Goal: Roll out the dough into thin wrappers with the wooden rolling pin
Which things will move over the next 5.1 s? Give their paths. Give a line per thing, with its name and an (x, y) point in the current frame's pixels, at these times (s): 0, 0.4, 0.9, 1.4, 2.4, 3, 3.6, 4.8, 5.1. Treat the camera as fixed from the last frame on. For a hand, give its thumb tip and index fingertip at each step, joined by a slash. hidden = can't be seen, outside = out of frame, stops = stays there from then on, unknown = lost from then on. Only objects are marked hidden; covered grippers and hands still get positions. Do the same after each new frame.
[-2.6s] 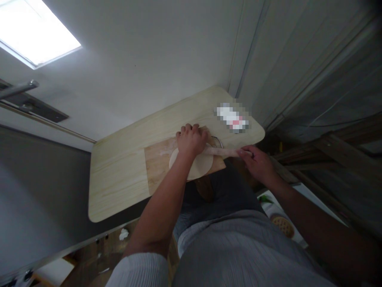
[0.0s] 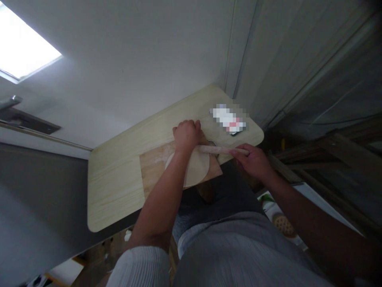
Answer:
wooden rolling pin: (215, 150) (216, 157) (214, 155) (214, 154) (212, 164) (213, 167) (215, 168) (217, 154) (217, 159)
flat round of dough: (189, 166) (189, 166) (187, 165) (187, 165) hidden (177, 165) (174, 166) stops
left hand: (197, 121)/(194, 129) (190, 139)/(189, 140) (174, 168)/(165, 173) (173, 165)/(168, 161) unknown
right hand: (231, 150)/(234, 154) (229, 165)/(231, 163) (230, 166)/(230, 165) (228, 167)/(229, 167) (229, 175)/(229, 173) (231, 176)/(231, 174) (235, 174)/(234, 174) (239, 150)/(239, 154) (238, 158)/(237, 162)

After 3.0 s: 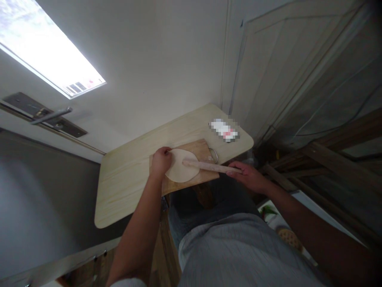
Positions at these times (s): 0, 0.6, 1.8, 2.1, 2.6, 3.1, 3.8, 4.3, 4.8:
wooden rolling pin: (212, 167) (214, 168) (215, 157) (215, 161) (214, 172) (213, 176) (217, 168) (213, 166) (215, 165)
left hand: (169, 153)/(172, 150) (194, 150)/(192, 147) (196, 137)/(194, 137) (195, 141)/(195, 140) (191, 157)/(191, 149) (190, 174)/(182, 161) (196, 167)/(194, 166) (190, 140)/(191, 140) (198, 141)/(198, 140)
right hand: (227, 173)/(227, 173) (230, 172)/(230, 174) (233, 152)/(233, 157) (232, 159)/(233, 163) (232, 174)/(230, 175) (228, 184)/(227, 186) (231, 179)/(229, 181) (227, 176)/(226, 176) (230, 169)/(229, 173)

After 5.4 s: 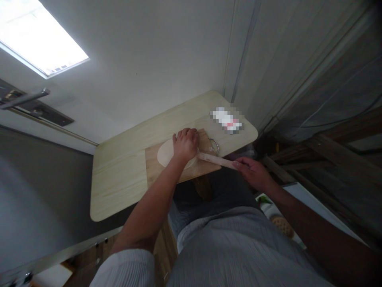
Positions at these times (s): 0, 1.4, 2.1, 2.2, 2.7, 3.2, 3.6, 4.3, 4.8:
wooden rolling pin: (217, 160) (213, 158) (213, 154) (213, 155) (213, 156) (213, 159) (214, 161) (214, 164) (208, 159)
flat round of dough: (177, 154) (177, 154) (177, 154) (177, 154) (177, 154) (177, 154) (177, 154) (177, 154) (185, 159)
left hand: (196, 136)/(197, 132) (189, 127)/(187, 125) (192, 130)/(190, 128) (192, 131)/(190, 129) (192, 135)/(191, 133) (192, 140)/(192, 137) (191, 145)/(191, 139) (176, 157)/(165, 151) (174, 151)/(170, 143)
right hand: (234, 163)/(232, 166) (227, 158)/(226, 162) (228, 154)/(229, 155) (229, 153)/(229, 155) (230, 153)/(230, 156) (230, 155)/(230, 157) (231, 157)/(230, 159) (235, 157)/(239, 168) (228, 152)/(229, 161)

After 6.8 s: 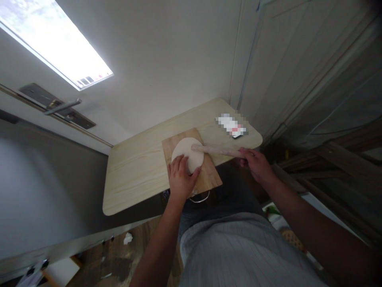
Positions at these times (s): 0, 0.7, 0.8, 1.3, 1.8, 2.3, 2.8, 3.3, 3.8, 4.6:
wooden rolling pin: (221, 151) (219, 150) (220, 150) (221, 149) (221, 148) (221, 150) (220, 152) (220, 153) (220, 157) (220, 162)
left hand: (198, 169)/(189, 158) (194, 158)/(189, 152) (193, 146)/(188, 143) (201, 128)/(199, 124) (201, 129)/(200, 126) (201, 131)/(201, 130) (200, 134)/(201, 133) (198, 141)/(199, 132) (197, 145)/(197, 137) (195, 155)/(194, 143)
right hand: (239, 149)/(238, 153) (234, 152)/(236, 154) (234, 152)/(236, 154) (235, 149)/(236, 151) (236, 147)/(237, 150) (238, 148)/(239, 153) (240, 150)/(240, 155) (240, 152)/(241, 157) (241, 155)/(241, 159) (243, 161)/(241, 165)

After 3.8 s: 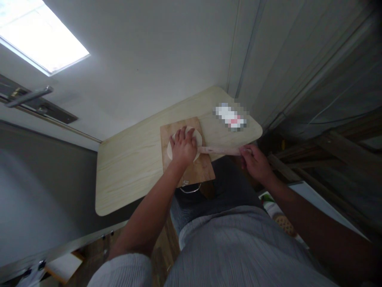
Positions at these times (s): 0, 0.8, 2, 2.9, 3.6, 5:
wooden rolling pin: (218, 151) (218, 156) (212, 153) (208, 137) (210, 138) (209, 146)
left hand: (194, 139)/(194, 130) (192, 150)/(190, 136) (189, 153)/(185, 146) (191, 118)/(187, 116) (196, 123)/(197, 118) (194, 136)/(195, 129)
right hand: (240, 148)/(240, 152) (242, 154)/(240, 159) (233, 147)/(234, 153) (223, 133)/(226, 136) (223, 134)/(225, 138) (224, 150)/(224, 145)

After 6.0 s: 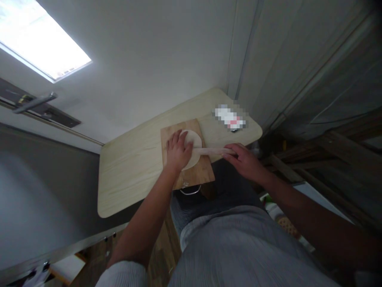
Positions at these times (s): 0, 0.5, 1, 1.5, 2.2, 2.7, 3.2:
wooden rolling pin: (207, 151) (199, 136) (198, 134) (197, 134) (200, 137) stops
left hand: (191, 141)/(188, 133) (182, 122)/(178, 116) (185, 122)/(182, 116) (183, 121)/(183, 120) (186, 126)/(185, 126) (188, 130)/(186, 125) (188, 126)/(187, 125)
right hand: (224, 155)/(223, 150) (213, 136)/(213, 133) (208, 123)/(212, 127) (207, 123)/(213, 130) (210, 131)/(213, 133) (212, 135)/(214, 135) (210, 130)/(214, 133)

